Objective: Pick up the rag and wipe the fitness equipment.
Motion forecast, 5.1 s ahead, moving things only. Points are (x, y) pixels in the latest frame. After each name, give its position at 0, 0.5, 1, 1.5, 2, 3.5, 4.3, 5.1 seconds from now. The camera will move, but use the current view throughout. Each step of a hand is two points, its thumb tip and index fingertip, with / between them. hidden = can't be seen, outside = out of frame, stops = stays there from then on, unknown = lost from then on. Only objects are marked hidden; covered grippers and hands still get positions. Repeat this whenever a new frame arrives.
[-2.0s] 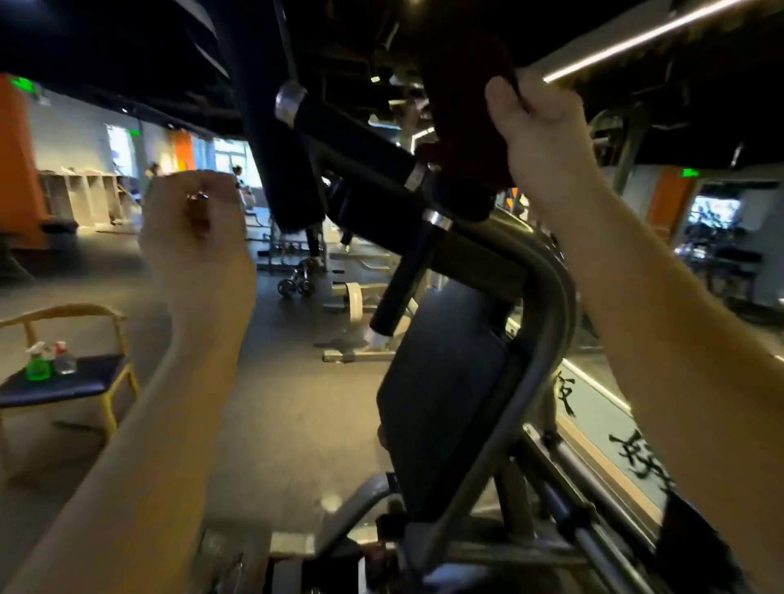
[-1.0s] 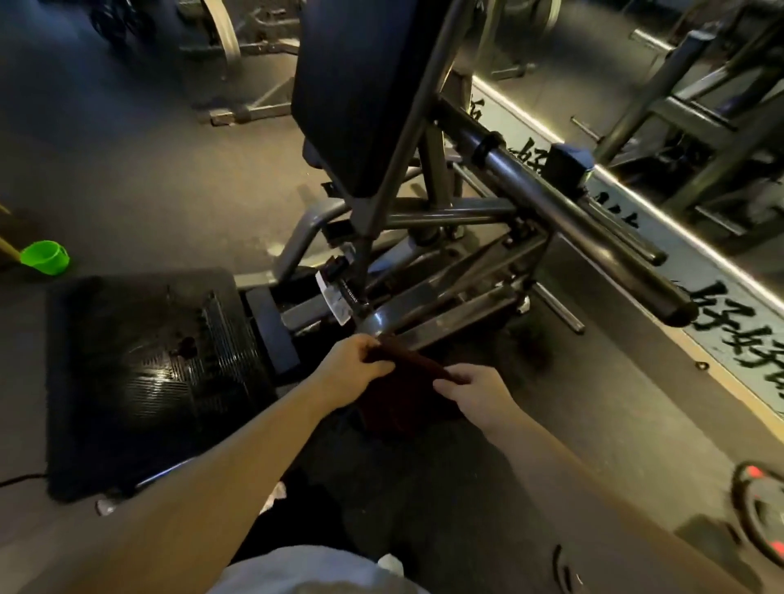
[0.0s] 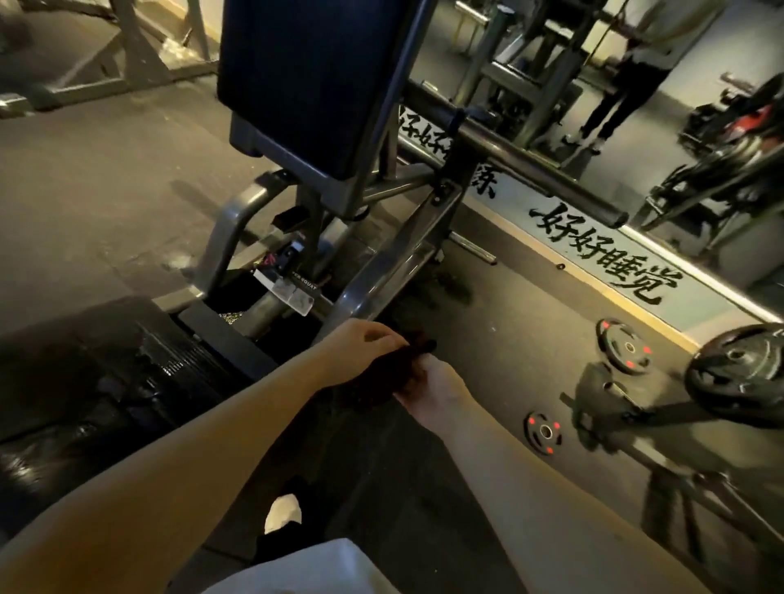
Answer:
dark red rag: (392, 371) (449, 275) outside outside outside outside outside outside
left hand: (399, 338)/(408, 341) (446, 267)/(466, 257) outside outside outside outside outside outside
right hand: (415, 354)/(397, 345) (468, 261)/(465, 236) outside outside unknown

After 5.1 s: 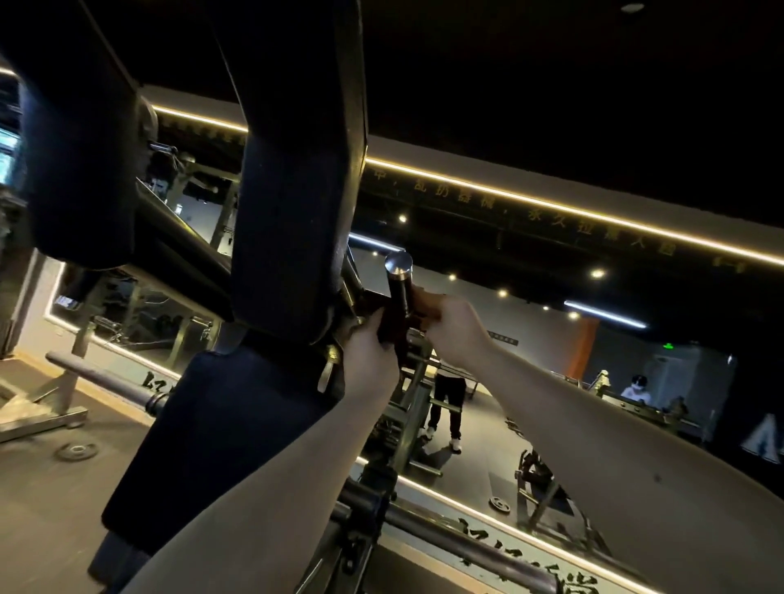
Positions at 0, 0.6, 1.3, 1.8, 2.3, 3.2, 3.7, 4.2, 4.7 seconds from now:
dark red rag: (394, 321) (403, 343) (444, 343) (427, 308) (429, 313) (434, 351) (400, 368) (390, 329) (395, 334)
left hand: (385, 333)/(392, 309) (394, 358)/(403, 341) (410, 335)/(405, 314) (403, 267)/(397, 245) (402, 266)/(402, 254) (404, 291)/(397, 270) (404, 367)/(396, 346) (376, 329)/(375, 329) (369, 339)/(377, 336)
right hand: (427, 322)/(402, 293) (423, 319)/(408, 285) (451, 327)/(452, 313) (420, 288)/(405, 277) (420, 298)/(407, 293) (439, 337)/(431, 323) (412, 360)/(403, 342) (418, 326)/(407, 311) (422, 327)/(407, 311)

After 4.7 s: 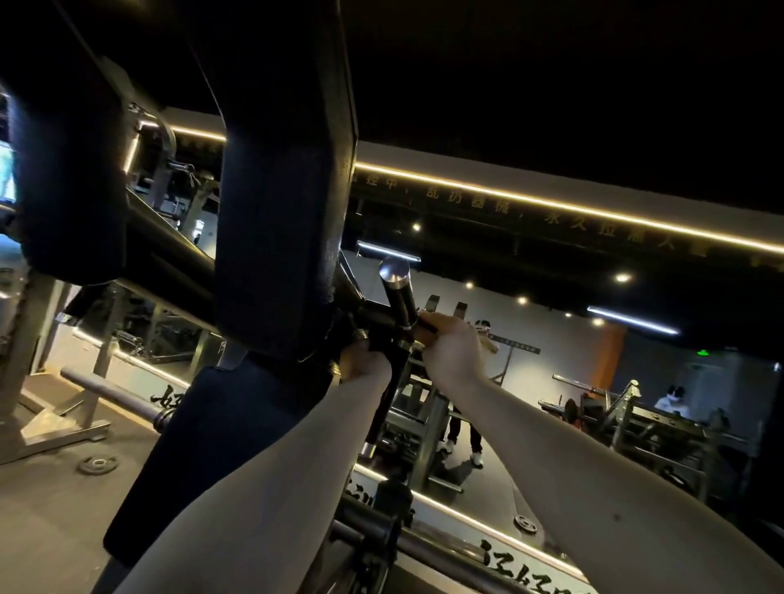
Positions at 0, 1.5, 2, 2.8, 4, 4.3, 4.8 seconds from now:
dark red rag: (398, 347) (398, 406) (404, 381) (390, 414) (383, 398) (366, 423) (377, 403)
left hand: (371, 352)/(379, 348) (367, 424)/(372, 400) (363, 427)/(365, 396) (356, 435)/(369, 411) (394, 356)/(394, 339) (367, 408)/(373, 406) (378, 374)/(377, 384)
right hand: (427, 338)/(410, 321) (400, 405)/(401, 381) (395, 385)/(401, 371) (387, 425)/(386, 410) (400, 405)/(395, 377) (387, 403)/(392, 380) (397, 413)/(390, 390)

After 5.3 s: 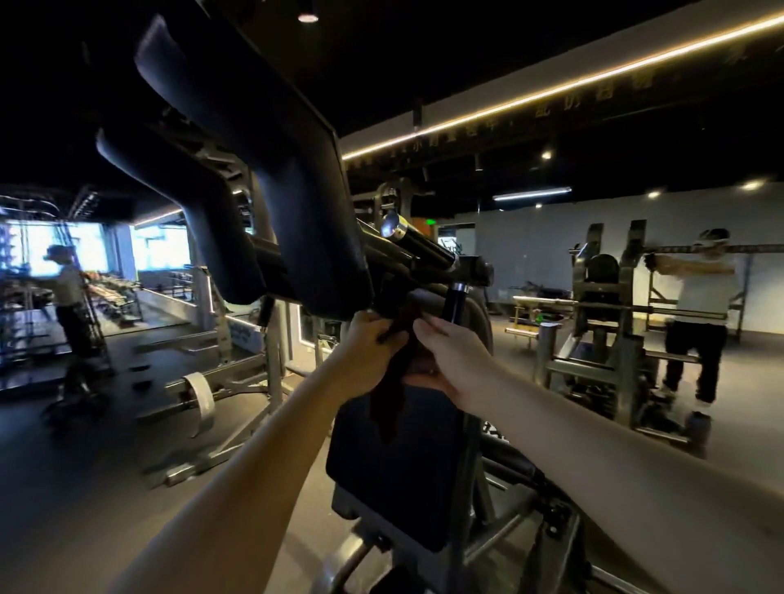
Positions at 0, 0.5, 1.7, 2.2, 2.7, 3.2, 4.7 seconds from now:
dark red rag: (394, 374) (355, 275) (350, 246) (353, 562) outside outside outside
left hand: (409, 333)/(416, 345) (330, 293)/(299, 251) (327, 295)/(303, 254) (348, 514)/(354, 500) outside outside outside
right hand: (415, 324)/(401, 315) (360, 272)/(364, 251) (342, 249)/(349, 235) (361, 513)/(359, 529) outside outside outside

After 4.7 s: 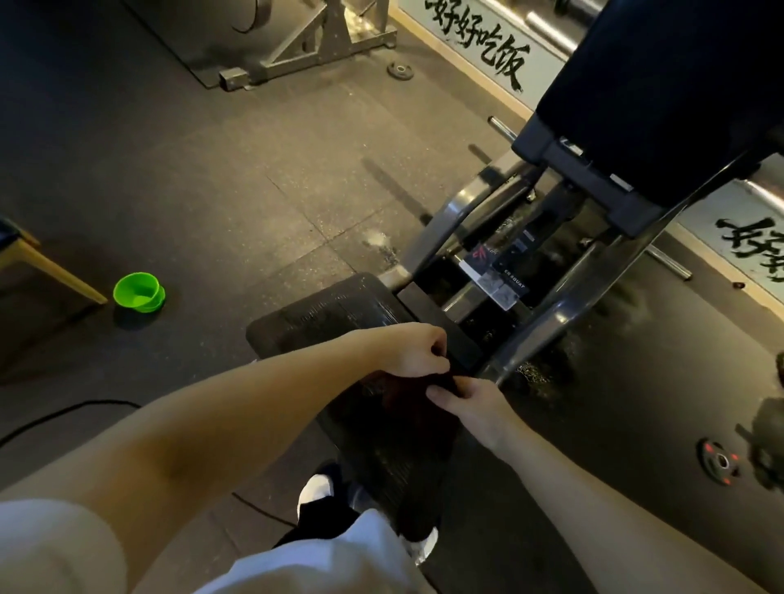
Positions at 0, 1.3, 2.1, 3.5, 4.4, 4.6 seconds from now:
dark red rag: (410, 398) (510, 382) (737, 196) hidden hidden hidden
left hand: (447, 362)/(442, 360) (491, 352)/(486, 349) (722, 157)/(699, 164) unknown
right hand: (430, 388)/(425, 391) (546, 348)/(533, 334) (769, 195)/(773, 184) unknown

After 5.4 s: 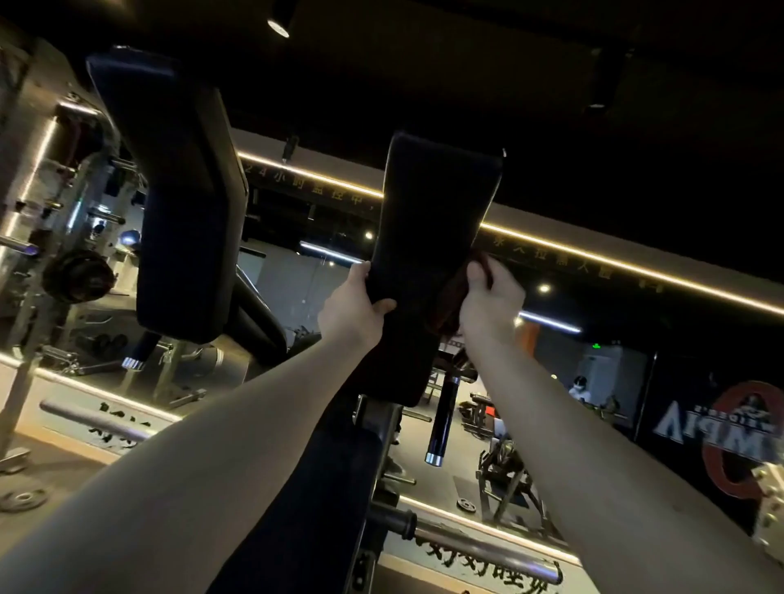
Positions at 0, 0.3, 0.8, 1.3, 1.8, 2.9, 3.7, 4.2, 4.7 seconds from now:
dark red rag: (456, 298) (434, 362) (425, 377) (409, 238) (442, 132) (376, 283) (351, 381) (356, 438) (399, 407)
left hand: (387, 298)/(369, 265) (381, 301)/(365, 269) (408, 312)/(399, 318) (406, 200)/(396, 178) (448, 123)/(446, 100) (369, 285)/(370, 266) (351, 380)/(355, 372) (371, 421)/(379, 413) (362, 334)/(363, 332)
right hand: (476, 267)/(474, 254) (434, 355)/(438, 339) (439, 346)/(438, 331) (442, 215)/(430, 176) (467, 178)/(505, 133) (419, 297)/(453, 269) (427, 309)/(434, 297) (379, 422)/(369, 418) (412, 397)/(414, 397)

